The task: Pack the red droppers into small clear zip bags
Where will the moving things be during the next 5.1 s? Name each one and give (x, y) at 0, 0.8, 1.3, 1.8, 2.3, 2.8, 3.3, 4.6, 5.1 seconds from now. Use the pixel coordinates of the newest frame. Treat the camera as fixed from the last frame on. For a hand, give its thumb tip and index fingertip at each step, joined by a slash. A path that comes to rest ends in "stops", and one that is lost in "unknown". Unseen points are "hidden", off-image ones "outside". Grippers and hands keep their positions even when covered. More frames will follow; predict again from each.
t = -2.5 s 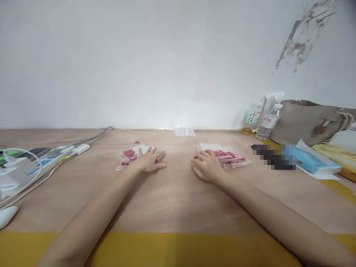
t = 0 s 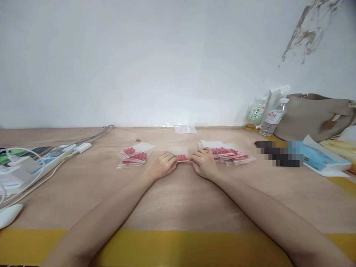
clear zip bag of red droppers: (182, 156) (184, 157) (201, 141) (216, 148) (220, 148) stops
clear zip bag of red droppers: (132, 151) (132, 151) (138, 149) (143, 150) (182, 157) (181, 155) stops
left hand: (177, 161)/(177, 163) (176, 164)/(178, 165) (146, 149)/(140, 144) (145, 150)/(144, 148) (181, 164)/(184, 152) (180, 165)/(183, 155) (181, 160)/(182, 156) stops
right hand: (191, 160)/(191, 162) (190, 161)/(187, 158) (213, 144)/(207, 143) (218, 157)/(214, 154) (189, 164)/(185, 160) (190, 164)/(188, 160) (186, 160)/(183, 156) (186, 159)/(183, 155) (182, 158)/(181, 158)

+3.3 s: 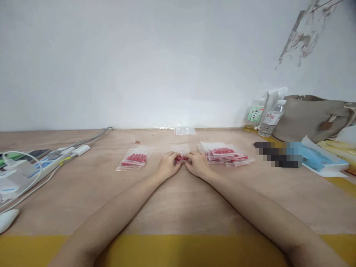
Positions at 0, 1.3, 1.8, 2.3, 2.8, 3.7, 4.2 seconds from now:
left hand: (181, 161)/(182, 157) (181, 161)/(180, 159) (179, 161)/(180, 159) (178, 161)/(179, 157) (178, 160)/(179, 157) (176, 162)/(179, 155) (177, 172)/(180, 159)
right hand: (186, 161)/(183, 158) (186, 161)/(183, 157) (182, 159)/(181, 160) (181, 159)/(184, 159) (183, 159)/(184, 160) (181, 162)/(183, 161) (189, 169)/(188, 164)

